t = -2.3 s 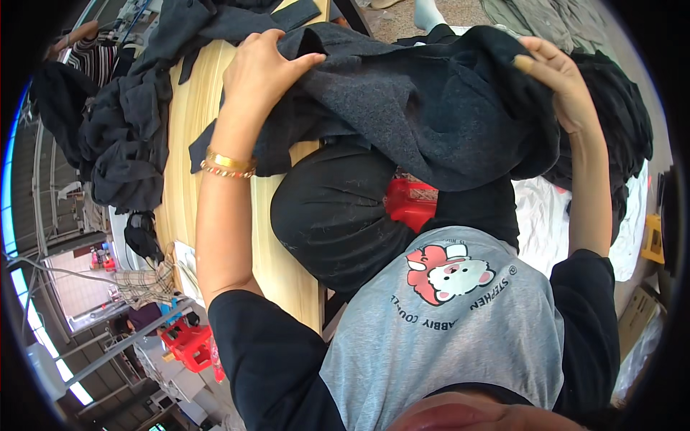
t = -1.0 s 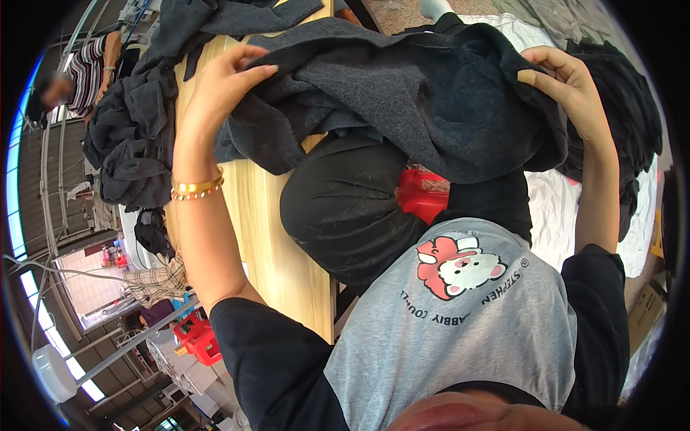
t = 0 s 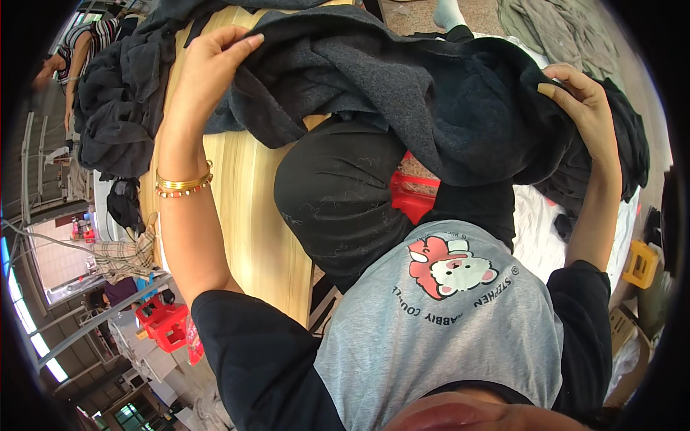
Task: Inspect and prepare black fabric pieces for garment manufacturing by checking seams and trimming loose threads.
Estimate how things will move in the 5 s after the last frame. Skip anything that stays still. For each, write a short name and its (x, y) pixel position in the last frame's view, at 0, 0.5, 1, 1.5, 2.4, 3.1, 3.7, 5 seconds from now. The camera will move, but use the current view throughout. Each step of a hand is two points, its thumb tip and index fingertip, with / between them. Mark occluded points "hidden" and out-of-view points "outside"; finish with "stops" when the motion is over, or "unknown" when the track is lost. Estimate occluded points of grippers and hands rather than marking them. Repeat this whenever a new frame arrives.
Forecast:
dark gray coat: (399, 92) (380, 88) (407, 88) (431, 73) (459, 78) (467, 101) (471, 105) (460, 95)
left hand: (256, 42)/(251, 45) (204, 1)/(212, 4) outside outside outside (463, 70)/(459, 41) (447, 78)/(444, 53) (407, 43)/(398, 38)
right hand: (548, 91)/(542, 77) (572, 67)/(564, 50) (543, 68)/(536, 52) (477, 26)/(467, 10) (508, 56)/(495, 43) (480, 71)/(482, 55) (476, 87)/(457, 32) (565, 56)/(550, 54)

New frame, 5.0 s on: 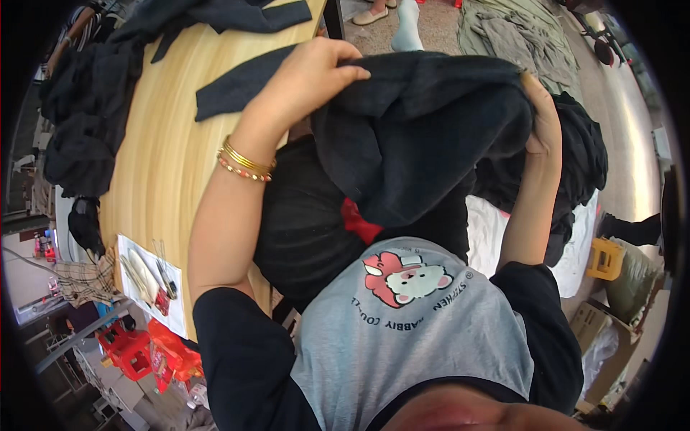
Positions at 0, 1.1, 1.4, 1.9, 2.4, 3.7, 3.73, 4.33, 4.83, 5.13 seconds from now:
dark gray coat: (415, 124) (401, 152) (396, 155) (399, 152) (398, 159) (428, 131) (431, 132) (411, 158) stops
left hand: (367, 75)/(359, 69) (421, 92)/(419, 96) (420, 94)/(418, 85) (418, 94)/(414, 76) (422, 102)/(416, 85) (361, 53)/(368, 57) (364, 49)/(370, 53) (398, 75)/(405, 80) (409, 104)/(402, 75) (411, 99)/(395, 69)
right hand: (522, 82)/(507, 81) (439, 121)/(421, 104) (436, 108)/(425, 89) (433, 104)/(427, 72) (436, 107)/(440, 88) (549, 104)/(542, 82) (547, 103)/(541, 82) (428, 108)/(409, 96) (419, 96)/(410, 79) (415, 92)/(413, 75)

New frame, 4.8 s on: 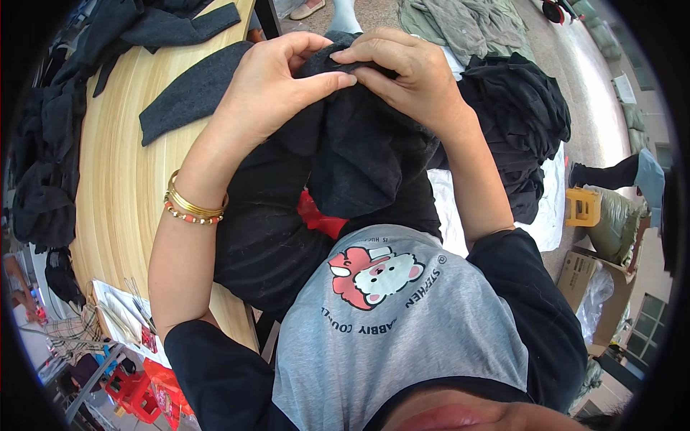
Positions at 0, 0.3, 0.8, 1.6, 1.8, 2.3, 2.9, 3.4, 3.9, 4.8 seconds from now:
dark gray coat: (361, 140) (357, 142) (344, 146) (338, 155) (333, 155) (343, 141) (368, 111) (361, 141) (354, 139) (366, 132)
left hand: (345, 81)/(334, 54) (346, 76)/(327, 50) (334, 76)/(324, 64) (360, 67)/(345, 58) (351, 70)/(339, 62) (317, 69)/(311, 63) (284, 55)/(290, 58) (358, 80)/(360, 86) (369, 97)/(353, 71) (347, 87)/(341, 77)
right hand: (356, 71)/(343, 55) (350, 68)/(346, 51) (345, 82)/(331, 50) (377, 72)/(375, 56) (364, 76)/(363, 63) (398, 83)/(397, 81) (485, 80)/(481, 65) (389, 110)/(377, 96) (384, 92)/(378, 77) (370, 104)/(375, 93)

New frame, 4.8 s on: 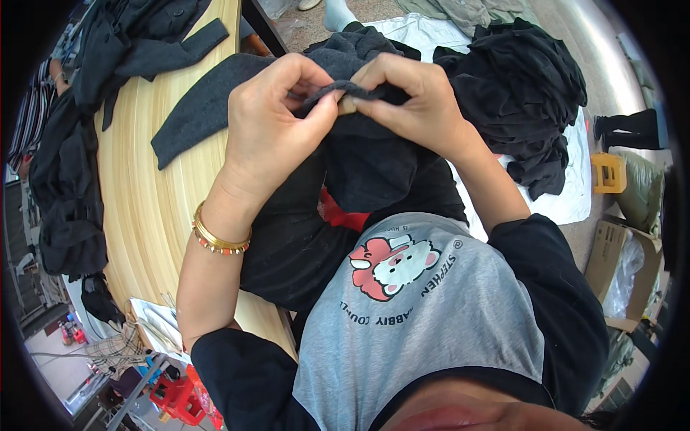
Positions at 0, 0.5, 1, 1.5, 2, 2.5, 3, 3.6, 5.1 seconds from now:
dark gray coat: (361, 135) (338, 85) (442, 41) (499, 63) (522, 70) stops
dark gray coat: (140, 32) (140, 32) (140, 32) (129, 28) (120, 44) (112, 83) (132, 56) (88, 197) (221, 114)
left hand: (332, 92)/(323, 84) (363, 147)/(355, 139) (154, 85)/(141, 82) (170, 78)/(165, 69) (153, 191)/(164, 182) (161, 231)/(163, 225) (121, 99)/(116, 103) (291, 291)/(308, 268) (214, 19)/(219, 8)
right hand: (363, 102)/(366, 91) (336, 96)/(358, 93) (555, 25)/(545, 19) (558, 54)/(563, 53) (482, 59)/(488, 48) (444, 60)/(449, 47) (509, 109)/(514, 97) (280, 52)/(230, 108) (290, 212)/(291, 199)

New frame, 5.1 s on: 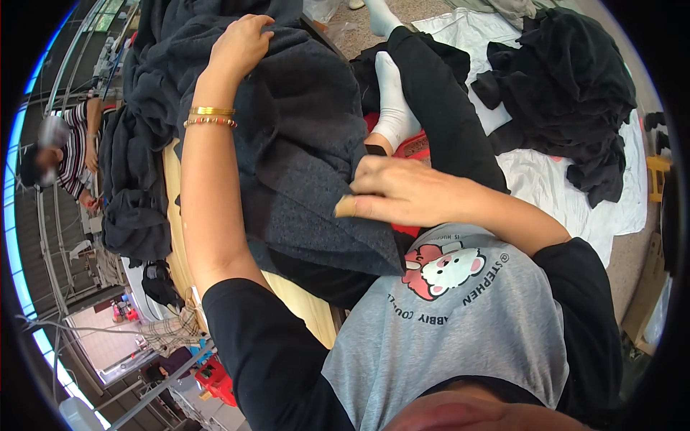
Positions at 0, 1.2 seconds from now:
dark gray coat: (286, 124) (373, 58)
left hand: (265, 31)/(268, 20) (192, 59)/(200, 32)

